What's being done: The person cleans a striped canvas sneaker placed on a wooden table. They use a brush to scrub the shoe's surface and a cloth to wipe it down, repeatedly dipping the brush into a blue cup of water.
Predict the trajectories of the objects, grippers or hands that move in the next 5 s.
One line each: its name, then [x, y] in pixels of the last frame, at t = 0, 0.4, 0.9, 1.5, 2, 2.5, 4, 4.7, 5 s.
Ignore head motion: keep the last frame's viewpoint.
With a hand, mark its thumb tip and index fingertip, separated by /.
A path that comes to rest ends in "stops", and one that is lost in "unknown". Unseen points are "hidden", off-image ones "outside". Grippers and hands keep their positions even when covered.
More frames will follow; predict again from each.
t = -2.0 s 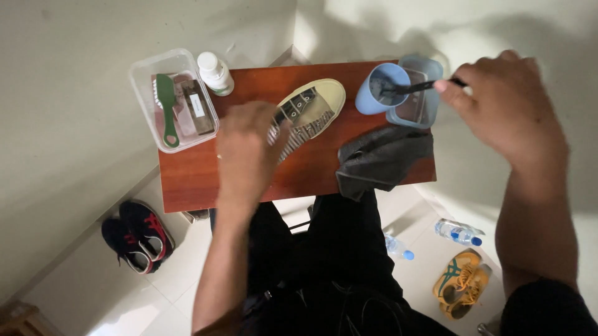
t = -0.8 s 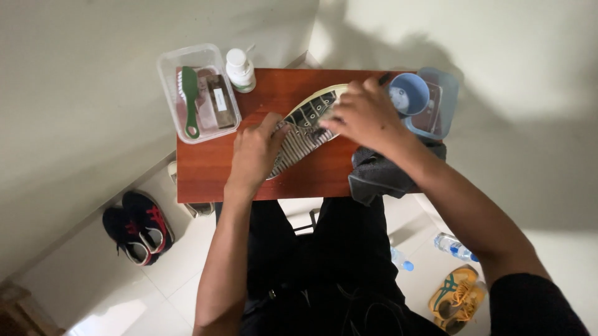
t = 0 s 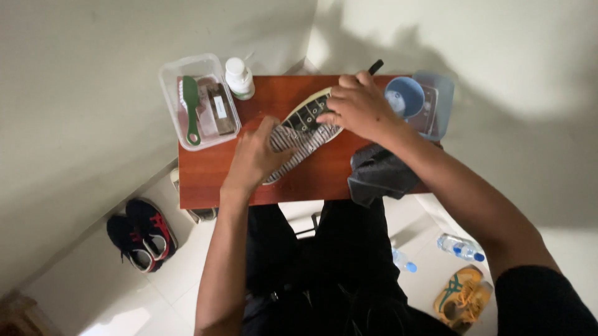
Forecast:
striped high-top canvas sneaker: [301, 136] [298, 137] [297, 136] [297, 137] [296, 136] [296, 135] [299, 131] [317, 126] [302, 153]
black long-handled brush: [344, 100] [329, 108] [323, 99] [310, 98] [340, 102] [338, 106] [415, 95] [361, 146] [330, 154]
left hand: [294, 155]/[282, 127] [289, 151]/[285, 125] [289, 150]/[287, 125] [290, 151]/[284, 124] [291, 143]/[290, 124] [290, 144]/[291, 127] [390, 134]/[394, 102] [307, 142]/[306, 138] [281, 145]/[275, 145]
right hand: [320, 120]/[337, 109] [307, 134]/[323, 122] [303, 121]/[322, 110] [283, 120]/[305, 112] [315, 132]/[333, 121] [322, 137]/[331, 119] [436, 109]/[418, 97] [370, 153]/[364, 142] [335, 153]/[341, 160]

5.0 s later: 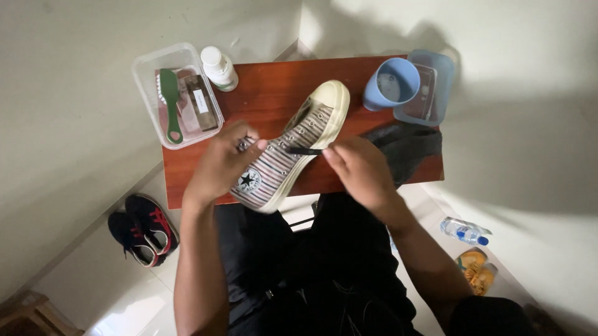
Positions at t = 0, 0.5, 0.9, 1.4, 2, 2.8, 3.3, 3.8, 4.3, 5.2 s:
striped high-top canvas sneaker: [288, 152] [267, 135] [272, 151] [268, 152] [261, 152] [265, 143] [261, 145] [268, 138] [276, 130] [270, 138]
black long-handled brush: [320, 151] [318, 140] [334, 144] [301, 160] [289, 150] [272, 160] [278, 145] [269, 147] [272, 157] [302, 139]
left hand: [265, 145]/[259, 145] [266, 159]/[245, 148] [257, 158]/[252, 156] [234, 164]/[226, 168] [227, 182]/[224, 173] [240, 163]/[249, 167] [236, 162]/[248, 161] [248, 161]/[258, 161] [249, 171]/[256, 167] [246, 162]/[256, 160]
right hand: [325, 150]/[332, 156] [324, 138]/[337, 155] [343, 142]/[342, 163] [306, 158]/[327, 178] [293, 153]/[321, 163] [274, 162]/[298, 171] [280, 139]/[306, 152] [272, 143]/[289, 154] [249, 150]/[273, 171] [305, 127]/[329, 149]

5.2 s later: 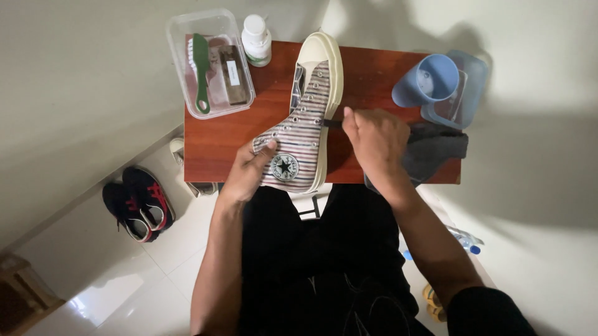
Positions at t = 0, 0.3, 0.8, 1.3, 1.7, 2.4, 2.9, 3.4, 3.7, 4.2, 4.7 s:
black long-handled brush: [338, 124] [331, 129] [325, 139] [325, 144] [336, 126] [324, 147] [328, 135] [322, 126] [318, 118] [311, 131] [310, 116]
left hand: [277, 141]/[287, 140] [274, 141]/[284, 145] [283, 141]/[290, 150] [281, 140]/[291, 144] [289, 140]/[299, 146] [282, 137]/[289, 146] [287, 138]/[294, 145] [271, 137]/[276, 141] [266, 134]/[270, 139] [268, 133]/[273, 137] [278, 134]/[284, 138]
right hand: [345, 111]/[364, 137] [340, 113]/[357, 144] [329, 126]/[346, 144] [328, 128]/[348, 148] [343, 112]/[358, 134] [328, 130]/[346, 154] [334, 121]/[349, 145] [328, 111]/[343, 132] [322, 100]/[336, 122] [293, 131]/[311, 141] [305, 108]/[323, 127]

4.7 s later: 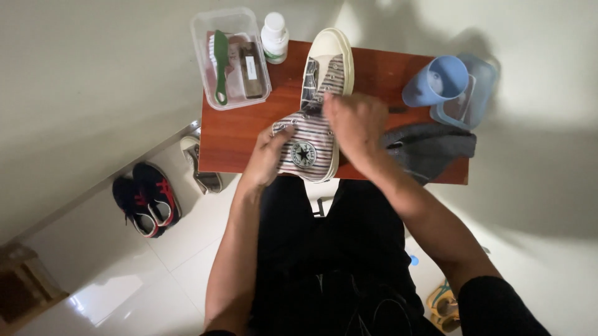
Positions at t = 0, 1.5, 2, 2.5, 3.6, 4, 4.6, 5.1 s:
striped high-top canvas sneaker: [315, 110] [319, 107] [318, 108] [317, 108] [368, 104] [368, 104] [368, 104] [344, 101]
black long-handled brush: [325, 109] [327, 111] [335, 106] [335, 118] [457, 74] [484, 77] stops
dark gray cloth: [427, 149] [427, 149] [427, 149] [427, 149] [427, 149] [432, 145] [409, 140] [357, 123]
left hand: [294, 126]/[299, 129] [296, 128]/[303, 130] [293, 126]/[297, 129] [291, 123]/[298, 124] [427, 165]/[425, 154] [406, 159]/[424, 146] [405, 159]/[409, 129] [351, 126]/[350, 129]
right hand: [321, 101]/[337, 120] [320, 105]/[329, 113] [341, 95]/[348, 120] [344, 105]/[355, 134] [447, 88]/[444, 75] [487, 83]/[492, 58] [401, 154]/[412, 132] [339, 147]/[351, 128]

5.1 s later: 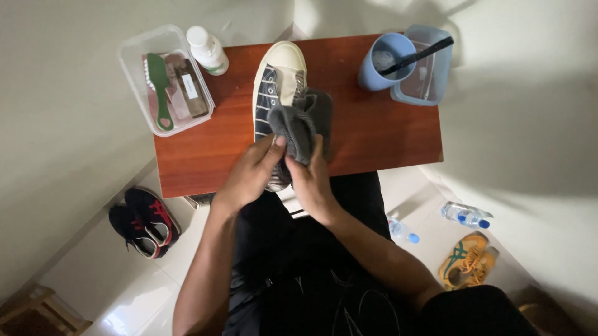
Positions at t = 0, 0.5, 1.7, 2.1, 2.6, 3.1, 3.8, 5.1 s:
black long-handled brush: [416, 57] [416, 57] [416, 57] [416, 57] [416, 57] [402, 65] [397, 70] [437, 68]
dark gray cloth: [303, 126] [292, 151] [324, 127] [382, 124] [376, 130] [387, 140] [382, 135] [368, 133]
left hand: [283, 136]/[293, 135] [261, 130]/[287, 119] [290, 131]/[288, 115] [336, 159]/[322, 129] [358, 168]/[359, 144] [371, 161]/[366, 132] [368, 137]/[375, 134] [292, 142]/[263, 135]
right hand: [286, 155]/[298, 132] [287, 165]/[291, 148] [324, 142]/[330, 123] [383, 141]/[385, 113] [357, 156]/[357, 122] [406, 81]/[405, 64] [409, 57]/[417, 60] [460, 73]/[470, 101]

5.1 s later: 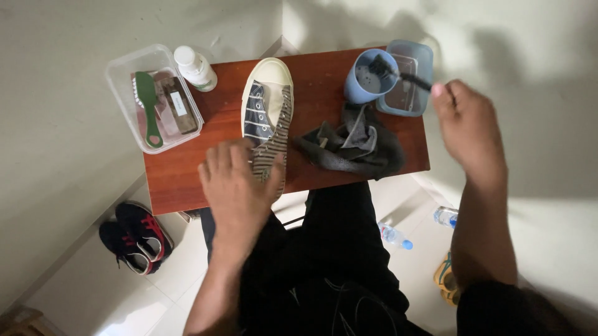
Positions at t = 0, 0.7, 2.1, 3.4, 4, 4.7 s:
striped high-top canvas sneaker: [267, 126] [248, 159] [245, 158] [244, 155] stops
black long-handled brush: [416, 81] [295, 141] [280, 115] [277, 127] [262, 140] [252, 154]
left hand: [279, 156]/[249, 150] [218, 181]/[232, 182] [207, 177]/[231, 179] [214, 171]/[232, 178] stops
right hand: [438, 86]/[449, 112] [299, 133]/[319, 135] [283, 102]/[300, 117] [280, 109]/[299, 127] [265, 127]/[286, 142] [255, 133]/[274, 155]

